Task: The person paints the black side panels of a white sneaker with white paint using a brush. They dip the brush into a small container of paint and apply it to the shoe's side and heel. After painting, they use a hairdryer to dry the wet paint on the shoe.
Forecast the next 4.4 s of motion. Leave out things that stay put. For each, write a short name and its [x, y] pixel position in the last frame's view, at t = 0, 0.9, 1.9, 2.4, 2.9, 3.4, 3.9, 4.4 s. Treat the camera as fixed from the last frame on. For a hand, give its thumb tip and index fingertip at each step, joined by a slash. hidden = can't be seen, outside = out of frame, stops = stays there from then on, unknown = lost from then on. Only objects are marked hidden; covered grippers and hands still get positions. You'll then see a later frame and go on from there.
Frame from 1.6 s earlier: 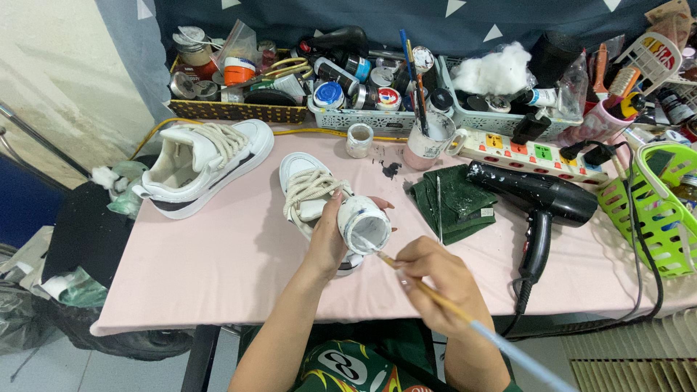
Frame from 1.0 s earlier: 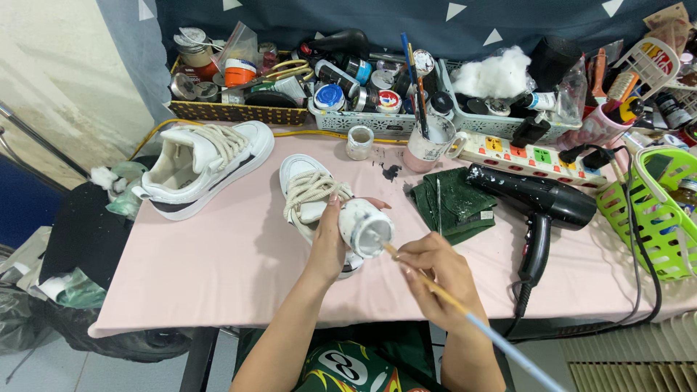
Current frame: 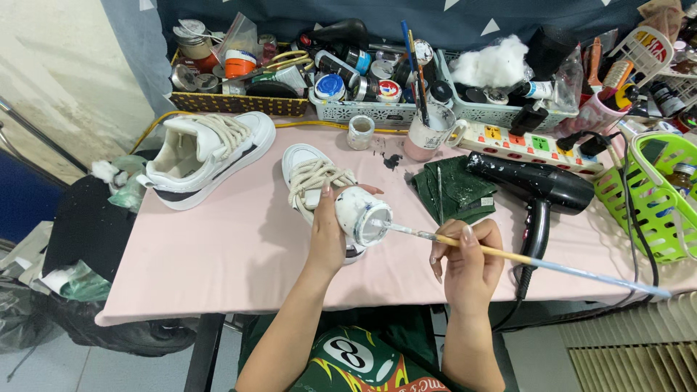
long paintbrush with wooden and blue handle: [512, 257] [509, 261] [444, 221] [507, 243] [492, 251] [478, 278] [468, 292] [461, 294]
small jar of white paint: [364, 216] [359, 204] [421, 210] [415, 211] stops
white sneaker with black panels: [314, 191] [314, 191] [328, 196] [321, 186] [302, 169] [328, 205] [330, 211] [334, 213]
left hand: [325, 185]/[375, 194] [324, 187]/[358, 184] [357, 212]/[346, 227] [343, 195]/[346, 201] [263, 173]/[279, 150] [277, 205]/[302, 182] [277, 218]/[301, 195] [283, 219]/[308, 194]
right hand: [467, 232]/[463, 245] [504, 245]/[487, 245] [410, 228]/[442, 189] [529, 233]/[499, 203] [471, 228]/[471, 224] [459, 259]/[457, 247] [452, 274]/[458, 264] [432, 261]/[439, 257]

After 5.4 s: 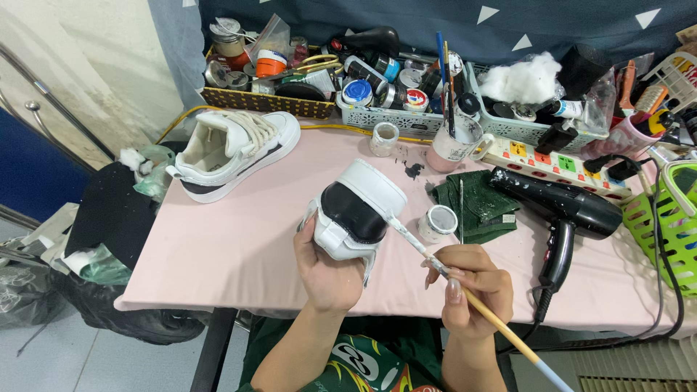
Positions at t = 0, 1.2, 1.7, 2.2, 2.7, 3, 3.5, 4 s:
long paintbrush with wooden and blue handle: [486, 313] [487, 309] [484, 313] [508, 311] [495, 308] [517, 314] [555, 312] [549, 308]
white sneaker with black panels: [357, 217] [355, 215] [354, 214] [354, 214] [354, 213] [362, 207] [348, 198] [345, 195]
left hand: [307, 222]/[333, 197] [306, 219]/[331, 194] [304, 217]/[327, 197] [302, 218]/[329, 194] [299, 217]/[324, 195] [322, 220]/[347, 191] [362, 202]/[363, 175] [364, 203]/[368, 189]
right hand: [454, 274]/[463, 271] [453, 271]/[461, 270] [448, 273]/[455, 270] [480, 280]/[489, 272] [457, 271]/[461, 271] [482, 278]/[488, 275] [504, 273]/[514, 280] [493, 274]/[506, 280]

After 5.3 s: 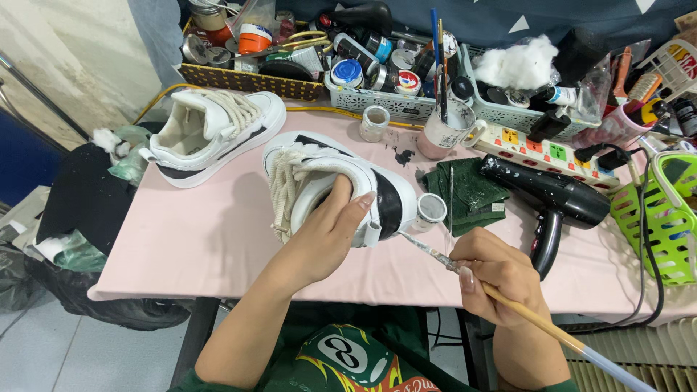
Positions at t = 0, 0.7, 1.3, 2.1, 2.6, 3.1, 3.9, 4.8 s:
long paintbrush with wooden and blue handle: [516, 308] [488, 335] [506, 318] [505, 324] [508, 320] [497, 320] [585, 288] [588, 273]
white sneaker with black panels: [338, 187] [338, 188] [342, 187] [344, 182] [341, 179] [340, 176] [333, 174] [341, 185]
left hand: [364, 198]/[363, 187] [365, 199]/[366, 186] [365, 200]/[368, 187] [365, 204]/[365, 177] [367, 210]/[363, 180] [366, 214]/[367, 185] [358, 225]/[348, 207] [442, 241]/[414, 186]
right hand: [459, 263]/[474, 267] [451, 287]/[463, 292] [469, 275]/[475, 281] [466, 283]/[475, 288] [472, 274]/[482, 285] [461, 277]/[475, 285] [555, 255]/[569, 254] [539, 233]/[542, 235]

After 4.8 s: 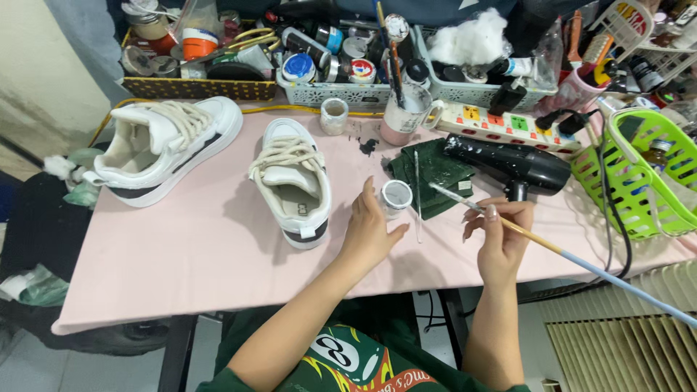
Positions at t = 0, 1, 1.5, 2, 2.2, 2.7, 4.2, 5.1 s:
long paintbrush with wooden and blue handle: [539, 241] [484, 285] [485, 284] [551, 257] [497, 277] [486, 279] [525, 226] [512, 225]
small jar of white paint: [394, 199] [410, 200] [412, 200] [412, 199] [411, 199] [415, 204] [377, 193] [377, 193]
white sneaker with black panels: [293, 183] [293, 183] [293, 183] [293, 183] [293, 183] [293, 183] [293, 183] [283, 159]
left hand: [406, 227]/[370, 176] [408, 223]/[393, 172] [409, 224]/[392, 175] [411, 221]/[386, 173] [410, 221]/[385, 170] [413, 227]/[391, 175] [372, 215]/[364, 171] [307, 141]/[315, 151]
right hand: [492, 208]/[495, 210] [428, 236]/[438, 232] [428, 235]/[436, 230] [479, 219]/[486, 229] [447, 228]/[454, 229] [434, 227]/[439, 224] [495, 206]/[492, 215] [485, 207]/[478, 209]

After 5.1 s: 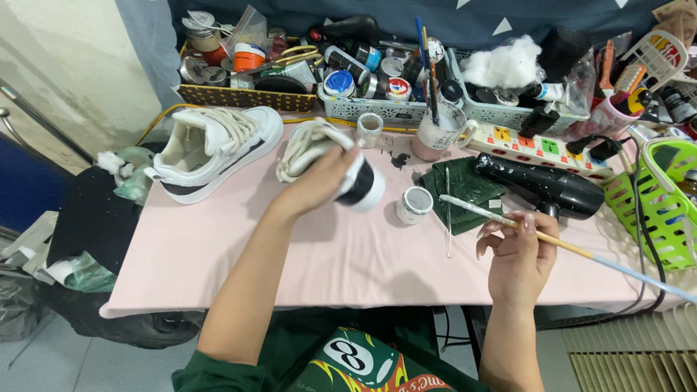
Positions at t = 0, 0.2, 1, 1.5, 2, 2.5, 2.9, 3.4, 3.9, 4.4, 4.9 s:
long paintbrush with wooden and blue handle: [555, 242] [552, 234] [531, 240] [535, 236] [529, 251] [535, 246] [536, 257] [537, 252] [538, 254] [541, 249] [534, 289]
white sneaker with black panels: [331, 163] [337, 151] [326, 183] [332, 184] [330, 180] stops
left hand: [355, 148]/[358, 159] [301, 128]/[327, 123] [340, 205]/[340, 191] [345, 206]/[345, 189] [349, 203]/[346, 188] [354, 205]/[348, 187] [354, 206]/[347, 187] [367, 216]/[352, 192] [372, 221]/[352, 186] [376, 228]/[354, 189] [360, 222]/[350, 192]
right hand: [528, 222]/[520, 224] [522, 219]/[523, 219] [454, 224]/[473, 228] [458, 218]/[478, 222] [448, 230]/[470, 231] [454, 219]/[478, 222] [463, 227]/[483, 233] [455, 220]/[477, 224] [461, 223]/[482, 229] [456, 212]/[478, 219] [489, 251]/[517, 252]

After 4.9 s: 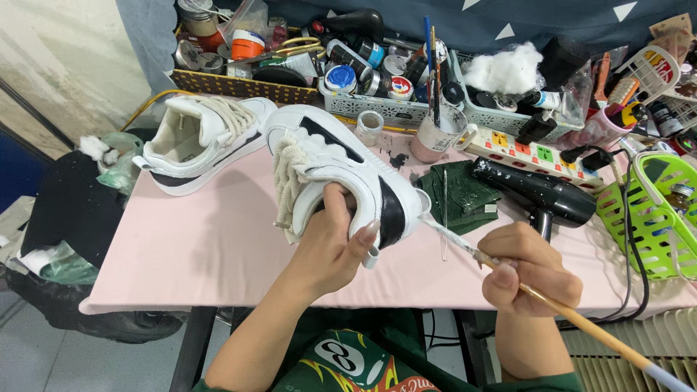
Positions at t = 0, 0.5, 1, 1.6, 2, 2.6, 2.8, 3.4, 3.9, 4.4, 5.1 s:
long paintbrush with wooden and blue handle: [544, 301] [549, 277] [552, 273] [558, 261] [557, 259] [560, 260] [558, 259] [558, 256] [561, 249] [560, 240] [537, 287]
left hand: [371, 227]/[356, 194] [372, 220]/[356, 191] [378, 221]/[358, 196] [386, 233]/[360, 191] [389, 237]/[358, 191] [391, 246]/[361, 196] [393, 251]/[363, 198] [396, 262]/[365, 201] [397, 267]/[367, 208] [396, 275]/[367, 218] [366, 299]/[356, 220]
right hand: [500, 261]/[528, 263] [474, 245]/[497, 253] [468, 235]/[491, 244] [474, 225]/[498, 236] [477, 222]/[498, 234] [476, 224]/[498, 237] [482, 220]/[503, 233] [479, 211]/[502, 224] [480, 211]/[504, 230] [483, 198]/[502, 213] [454, 238]/[467, 238]

